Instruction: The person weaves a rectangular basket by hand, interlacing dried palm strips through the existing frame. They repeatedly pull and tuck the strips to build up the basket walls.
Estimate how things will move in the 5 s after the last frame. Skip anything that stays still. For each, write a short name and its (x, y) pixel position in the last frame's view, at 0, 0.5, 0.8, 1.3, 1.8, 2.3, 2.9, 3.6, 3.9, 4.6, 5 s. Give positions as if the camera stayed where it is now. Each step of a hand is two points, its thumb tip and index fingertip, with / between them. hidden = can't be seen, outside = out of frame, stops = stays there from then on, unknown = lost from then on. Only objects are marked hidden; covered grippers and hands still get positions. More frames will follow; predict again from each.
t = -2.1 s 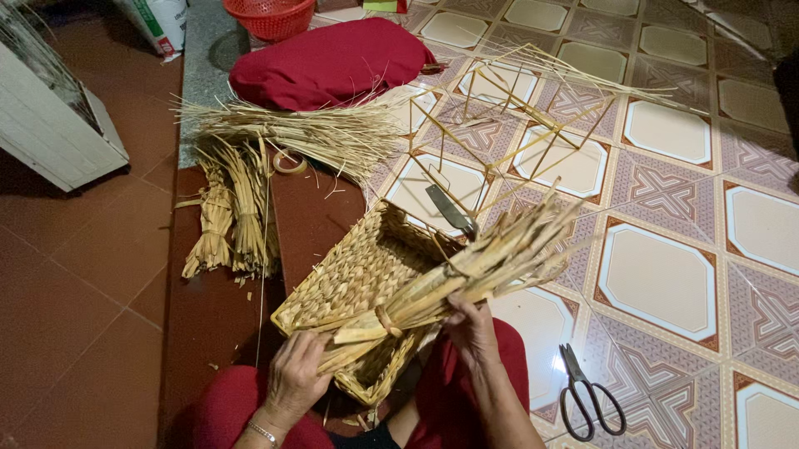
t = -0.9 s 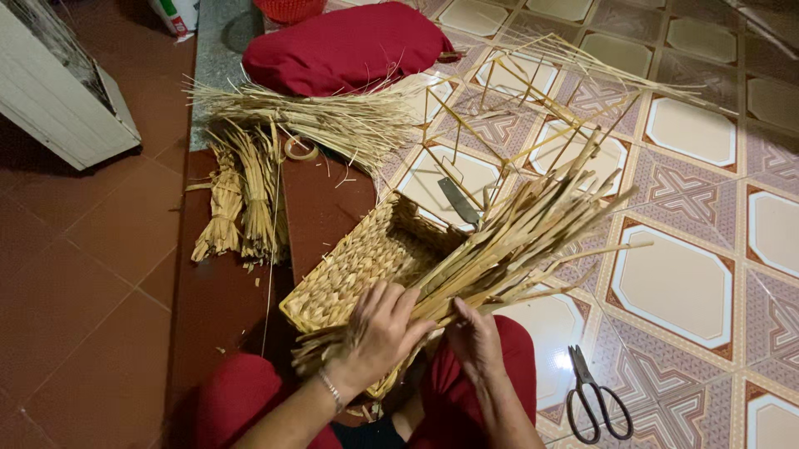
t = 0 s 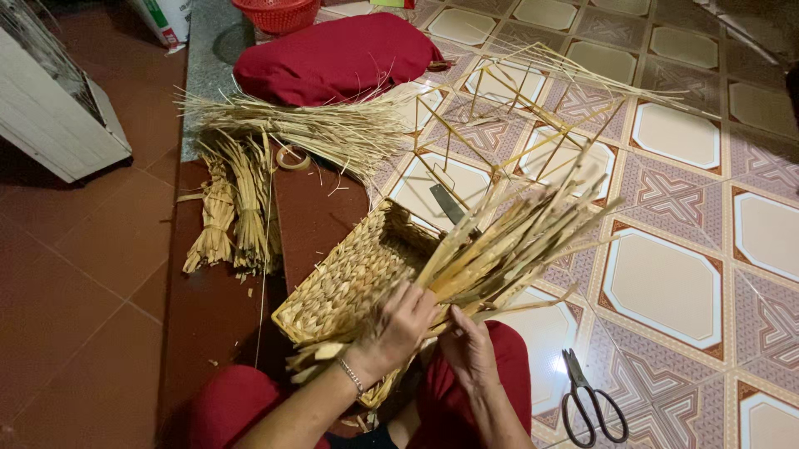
tied bundle of dried palm strips: (459, 279) (457, 290) (456, 288) (462, 285) (450, 295) (449, 296) (461, 292) (468, 297) (468, 300) (444, 308) (437, 310)
long flat palm strip: hidden hidden hidden hidden hidden hidden hidden hidden hidden (454, 212) (443, 227)
left hand: (434, 309)/(429, 304) (407, 282)/(410, 287) (413, 279)/(412, 282) (439, 283)/(445, 260) (429, 260)/(428, 265) (440, 265)/(432, 266) (453, 294)/(449, 290) (459, 299)/(453, 286) (467, 283)/(465, 274) (440, 267)/(440, 246) (439, 253)/(441, 242)
right hand: (457, 307)/(456, 306) (460, 307)/(451, 298) (466, 310)/(455, 295) (458, 306)/(450, 292) (463, 306)/(449, 295) (463, 309)/(450, 298) (459, 312)/(447, 301) (458, 315)/(448, 302) (450, 316)/(449, 306) (451, 312)/(448, 296) (446, 314)/(443, 295)

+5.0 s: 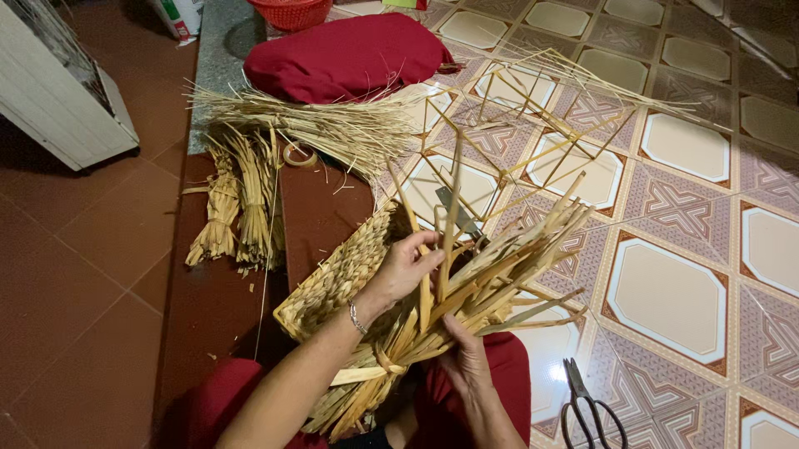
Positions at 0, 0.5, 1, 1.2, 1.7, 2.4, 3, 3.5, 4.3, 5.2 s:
tied bundle of dried palm strips: (444, 314) (440, 307) (473, 302) (471, 296) (439, 309) (677, 339) (565, 352) stops
long flat palm strip: (449, 231) (471, 236) (473, 237) (468, 230) (459, 132) (327, 187) (356, 259) (368, 302) (381, 321) (372, 338)
left hand: (445, 256)/(447, 246) (422, 277)/(425, 242) (455, 266)/(443, 269) (463, 246)/(454, 245) (465, 48)/(462, 68) (295, 170)/(299, 178) (321, 250)/(326, 244) (360, 306)/(355, 300) (378, 298)/(381, 296) (369, 301)/(371, 305)
right hand: (449, 318)/(446, 300) (446, 315)/(441, 303) (437, 313)/(438, 299) (437, 309)/(440, 293) (425, 317)/(427, 304) (743, 362)/(728, 330) (488, 298)/(479, 287) (430, 281)/(429, 279) (394, 298)/(394, 294) (399, 303)/(394, 303)

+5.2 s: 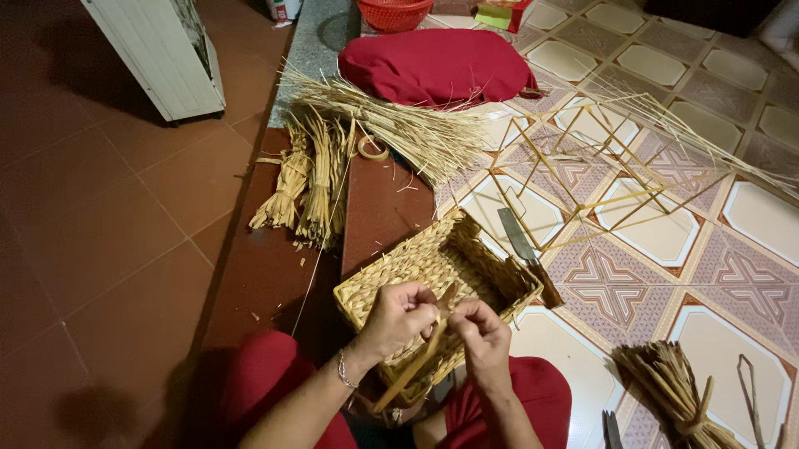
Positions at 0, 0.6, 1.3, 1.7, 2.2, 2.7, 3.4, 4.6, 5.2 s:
long flat palm strip: (427, 347) (421, 349) (420, 342) (418, 295) (337, 267) (342, 275) (333, 262) (417, 324) (551, 383)
long flat palm strip: hidden hidden hidden (469, 312) (572, 338) (643, 392) hidden hidden hidden
left hand: (433, 310)/(434, 314) (433, 312)/(432, 314) (431, 316)/(428, 316) (388, 270)/(390, 278) (254, 242)/(260, 245) (240, 238)/(246, 237) (268, 241)/(267, 233) (275, 356)/(288, 346) (370, 402)/(378, 389)
right hand: (458, 318)/(453, 317) (453, 318)/(450, 315) (444, 318)/(450, 322) (491, 317)/(486, 320) (652, 360)/(638, 355) (760, 433)/(744, 426) (697, 446)/(685, 429) (556, 283)/(553, 293) (771, 377)/(762, 376)

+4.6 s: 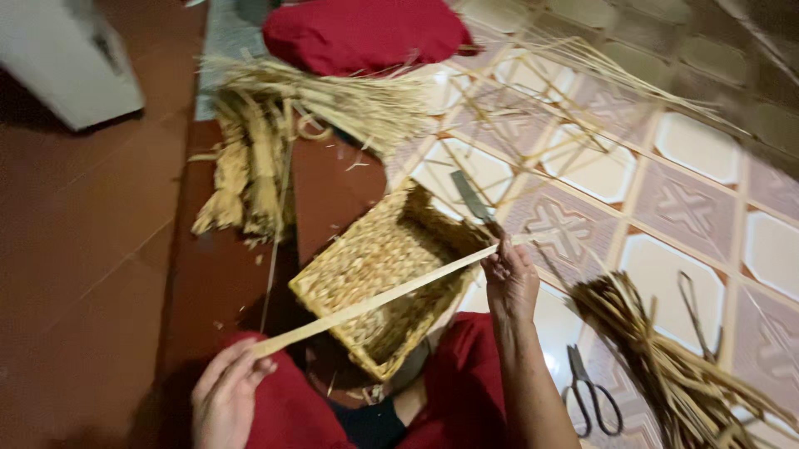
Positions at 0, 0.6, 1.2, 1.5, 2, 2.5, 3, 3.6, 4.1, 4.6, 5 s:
rectangular woven basket: (393, 278) (393, 278) (408, 274) (434, 274) (444, 273) (434, 279) (424, 280) (419, 287) (418, 289) (423, 283) (435, 275)
long flat palm strip: (381, 299) (517, 333) (718, 363) (640, 312) (605, 306) (592, 304) (584, 296) (583, 300) (585, 304) (588, 307) (583, 319)
left hand: (240, 355)/(253, 342) (346, 382)/(352, 368) (444, 313)/(446, 312) (447, 303)/(451, 295) (458, 322)/(444, 278) (478, 273)/(479, 273) (476, 278)/(481, 274) (475, 281)/(478, 279) (476, 279)/(475, 281) (466, 275)/(471, 276) (485, 272)/(492, 250)
right hand: (510, 238)/(508, 248) (702, 294)/(695, 295) (695, 331)/(692, 335) (569, 326)/(564, 320) (517, 299)/(512, 297) (501, 283)/(496, 288) (493, 281)/(493, 290) (492, 279)/(496, 290) (491, 279)/(490, 288) (511, 292)/(515, 293) (553, 326)/(555, 326)

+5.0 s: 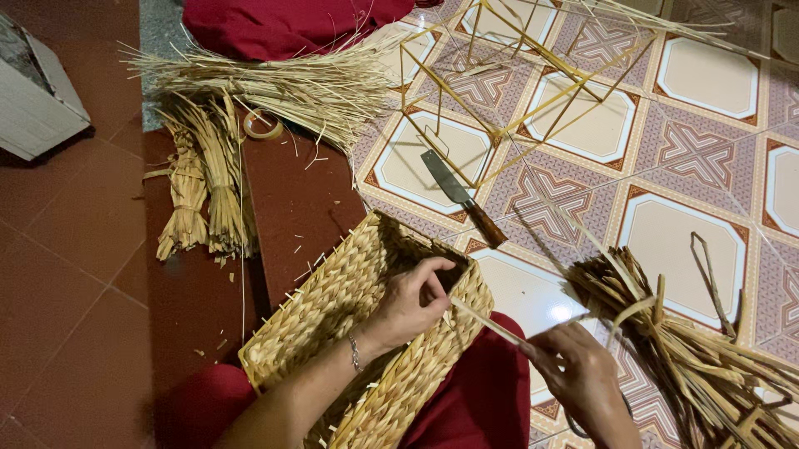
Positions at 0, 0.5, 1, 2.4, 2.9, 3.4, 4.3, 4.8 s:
long flat palm strip: (559, 343) (466, 394) (373, 311) (314, 258) (344, 213) (392, 158) (424, 150) (420, 155)
left hand: (443, 297)/(449, 268) (450, 326)/(443, 302) (415, 286)/(426, 299) (218, 234)/(217, 221) (361, 248)/(381, 271) (422, 294)/(424, 285) (431, 300)/(434, 291) (433, 295)/(437, 294)
right hand: (527, 348)/(530, 345) (472, 405)/(466, 394) (442, 307)/(447, 304) (451, 302)/(457, 305) (451, 301)/(460, 301) (445, 306)/(452, 303) stops

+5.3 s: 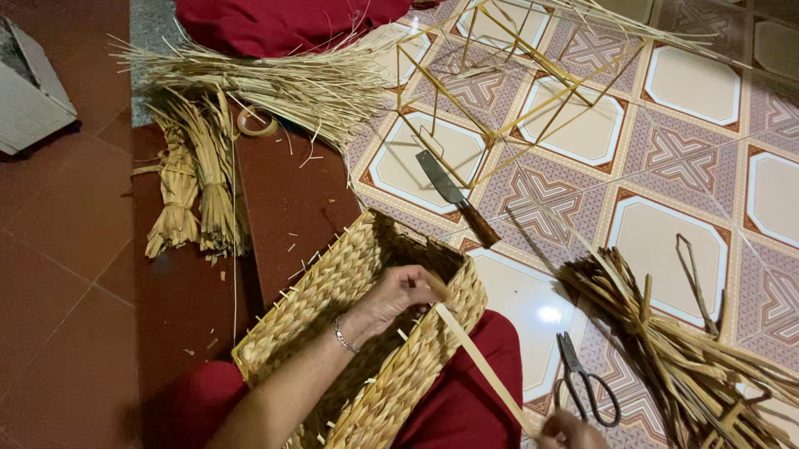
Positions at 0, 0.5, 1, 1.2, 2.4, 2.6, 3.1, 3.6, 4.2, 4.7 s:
long flat palm strip: (489, 372) (489, 376) (496, 374) (495, 360) (496, 378) (485, 398) (445, 323) (325, 243) (313, 254) (367, 222)
left hand: (438, 297)/(439, 290) (443, 294)/(437, 298) (448, 299)/(440, 308) (446, 304)/(439, 312) (434, 317)/(435, 320) (441, 329)/(431, 325) (396, 272)/(409, 282) (288, 213)/(291, 218) (262, 252)/(255, 224) (332, 247)/(352, 270)
right hand: (544, 425)/(544, 424) (572, 438)/(571, 434) (516, 380)/(507, 367) (482, 348)/(477, 348) (487, 364)/(490, 378) (480, 375)/(477, 385) (451, 296)/(437, 285) (444, 300)/(440, 290) (438, 318)/(445, 278) (439, 314)/(444, 282)

